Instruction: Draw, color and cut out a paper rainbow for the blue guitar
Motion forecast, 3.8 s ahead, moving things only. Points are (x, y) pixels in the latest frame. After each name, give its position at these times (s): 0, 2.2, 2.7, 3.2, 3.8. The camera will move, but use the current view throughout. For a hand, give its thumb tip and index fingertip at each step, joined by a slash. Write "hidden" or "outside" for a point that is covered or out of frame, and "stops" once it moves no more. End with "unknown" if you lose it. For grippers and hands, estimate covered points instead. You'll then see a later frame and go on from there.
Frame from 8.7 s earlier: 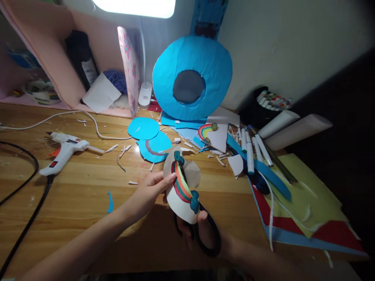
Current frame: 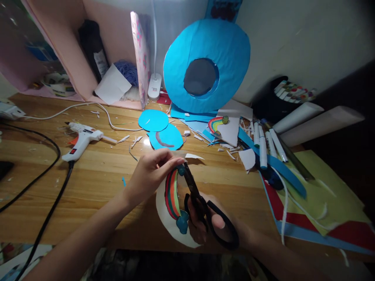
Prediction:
paper rainbow drawing with blue clouds: (172, 195) (203, 197) (202, 197) (184, 197) (165, 189)
black scissors: hidden hidden hidden (201, 195) (195, 190)
left hand: (182, 158)/(171, 170) (191, 168)/(185, 178) (191, 167)/(185, 179) (187, 161)/(183, 171) (185, 163)/(181, 171)

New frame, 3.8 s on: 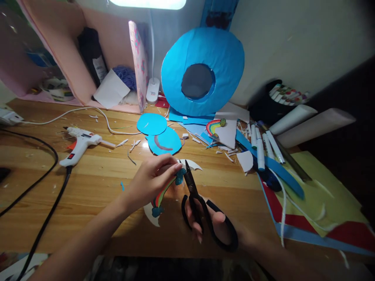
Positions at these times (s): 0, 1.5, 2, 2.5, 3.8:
paper rainbow drawing with blue clouds: (163, 194) (176, 175) hidden hidden (156, 158)
black scissors: (194, 194) (200, 188) (196, 189) stops
left hand: (183, 167)/(180, 174) (157, 145)/(169, 152) unknown
right hand: (224, 215)/(187, 216) (220, 197)/(193, 207) (212, 198)/(189, 207) (216, 206)/(190, 213) (218, 208)/(192, 213)

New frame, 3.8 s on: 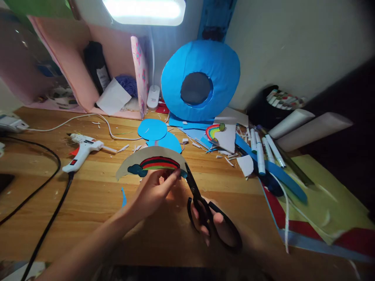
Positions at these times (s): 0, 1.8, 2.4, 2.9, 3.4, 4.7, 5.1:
paper rainbow drawing with blue clouds: (157, 163) (171, 150) (172, 152) (169, 162) stops
left hand: (180, 169)/(177, 184) (181, 167)/(178, 180) (183, 169)/(179, 182) (190, 176)/(187, 188) (182, 168)/(178, 182) (179, 166)/(176, 182) (181, 169)/(177, 183)
right hand: (218, 214)/(193, 219) (215, 217)/(194, 221) (220, 218)/(194, 223) (228, 217)/(195, 228) (230, 222)/(195, 228) (221, 215)/(195, 219) (227, 218)/(191, 220)

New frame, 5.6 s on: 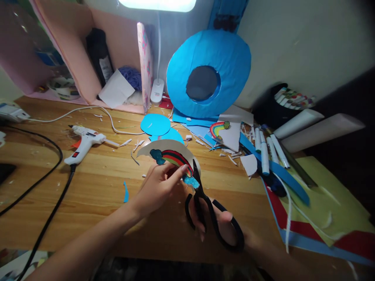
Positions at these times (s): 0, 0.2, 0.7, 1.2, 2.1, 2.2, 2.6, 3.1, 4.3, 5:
paper rainbow drawing with blue clouds: (175, 157) (175, 157) (175, 156) (178, 159) (182, 161) (182, 161) (182, 159) (182, 163) (184, 165) (186, 175)
left hand: (188, 167)/(183, 181) (188, 166)/(180, 182) (185, 164)/(175, 179) (188, 167)/(179, 182) (188, 168)/(172, 181) (188, 167)/(173, 181) (186, 164)/(178, 178) stops
right hand: (233, 215)/(196, 221) (232, 214)/(199, 223) (221, 212)/(195, 216) (229, 214)/(195, 221) (228, 213)/(196, 222) (224, 212)/(195, 220) (219, 209)/(194, 216) (217, 207)/(196, 219) (213, 205)/(194, 216) (198, 211)/(188, 216)

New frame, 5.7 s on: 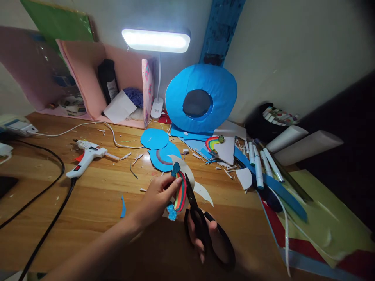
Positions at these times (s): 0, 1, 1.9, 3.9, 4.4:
paper rainbow drawing with blue clouds: (180, 193) (179, 199) (172, 205) (202, 203) (203, 204)
black scissors: (194, 207) (194, 208) (194, 211) (196, 212) (196, 214)
left hand: (183, 179)/(181, 192) (183, 180)/(181, 192) (182, 186)/(175, 196) (190, 186)/(183, 201) (189, 186)/(180, 201)
right hand: (213, 221)/(189, 232) (214, 224)/(190, 233) (213, 227)/(192, 238) (220, 221)/(188, 237) (220, 226)/(190, 237)

